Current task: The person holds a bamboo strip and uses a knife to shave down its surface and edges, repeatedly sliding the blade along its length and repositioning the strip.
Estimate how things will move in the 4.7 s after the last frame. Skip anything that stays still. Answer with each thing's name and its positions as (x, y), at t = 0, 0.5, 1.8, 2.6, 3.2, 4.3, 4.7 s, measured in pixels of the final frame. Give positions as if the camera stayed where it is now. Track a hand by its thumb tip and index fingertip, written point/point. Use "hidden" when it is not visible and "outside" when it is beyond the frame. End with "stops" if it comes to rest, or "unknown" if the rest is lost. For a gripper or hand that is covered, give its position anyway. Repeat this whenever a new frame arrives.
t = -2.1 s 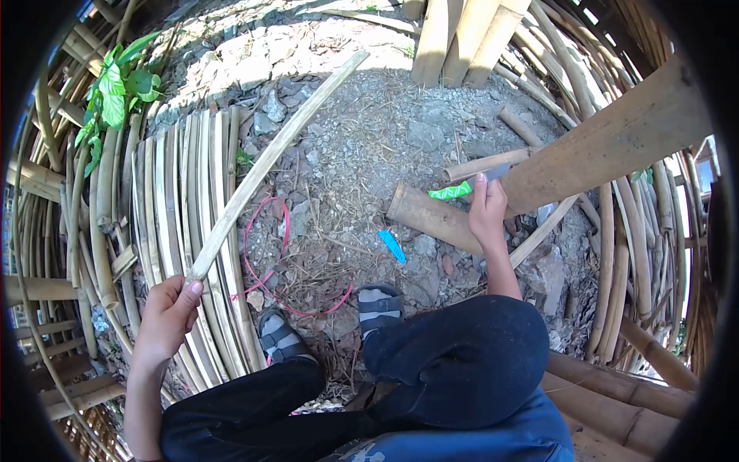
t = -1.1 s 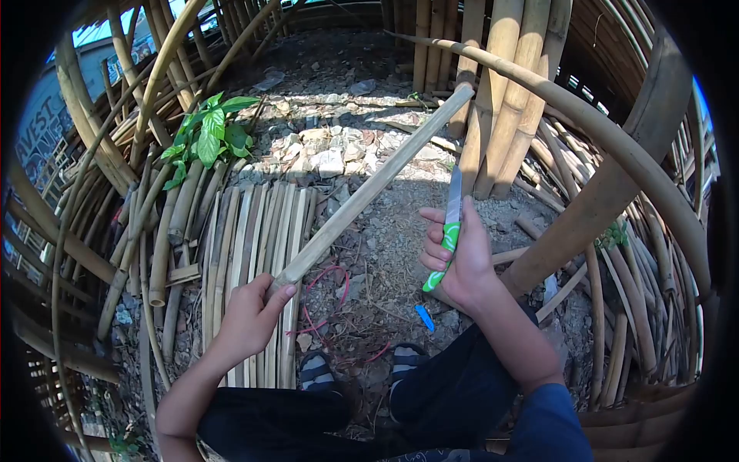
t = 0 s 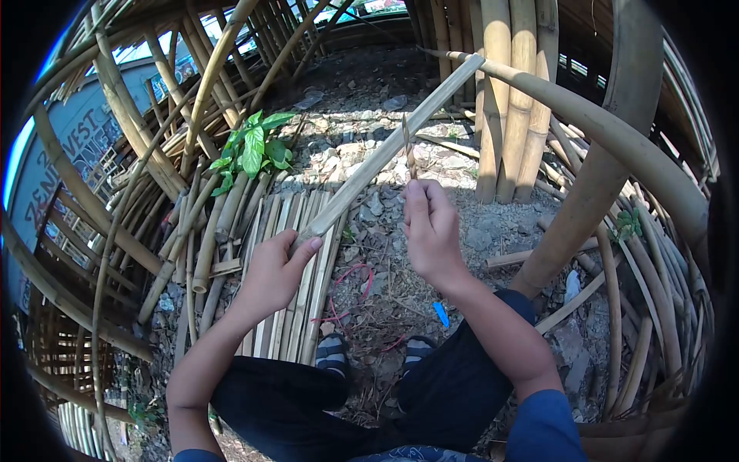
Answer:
long pale bamboo strip: (388, 150) (391, 165) (396, 181) (401, 181) (395, 186) (385, 199) (384, 196)
green-handled knife: (413, 176) (369, 245) (380, 240) (384, 239) (406, 216) (454, 168) (387, 223)
left hand: (317, 239)/(295, 262) (325, 243)/(302, 264) (330, 249)/(309, 268) (334, 250)/(312, 267) (325, 253)/(306, 273) (318, 259)/(300, 280) (315, 255)/(305, 280)
right hand: (412, 183)/(404, 199) (351, 244)/(377, 253) (362, 243)/(385, 233) (368, 239)/(397, 247) (390, 217)/(411, 236) (451, 162)/(461, 187) (377, 221)/(399, 235)

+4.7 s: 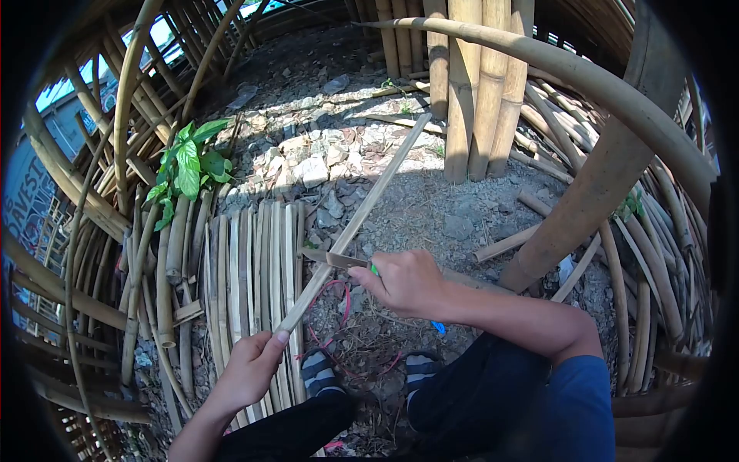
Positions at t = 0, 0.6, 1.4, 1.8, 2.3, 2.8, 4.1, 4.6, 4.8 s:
green-handled knife: (368, 266) (377, 255) (366, 276) (380, 247) (382, 235) (380, 244) (406, 208) (413, 177) (417, 179)
right hand: (355, 270)/(385, 276) (361, 262)/(396, 264) (351, 282)/(384, 294) (371, 252)/(398, 269) (369, 237)/(394, 248) (372, 234)/(400, 244) (398, 209)/(423, 223) (404, 192)/(428, 206) (420, 183)/(436, 207)

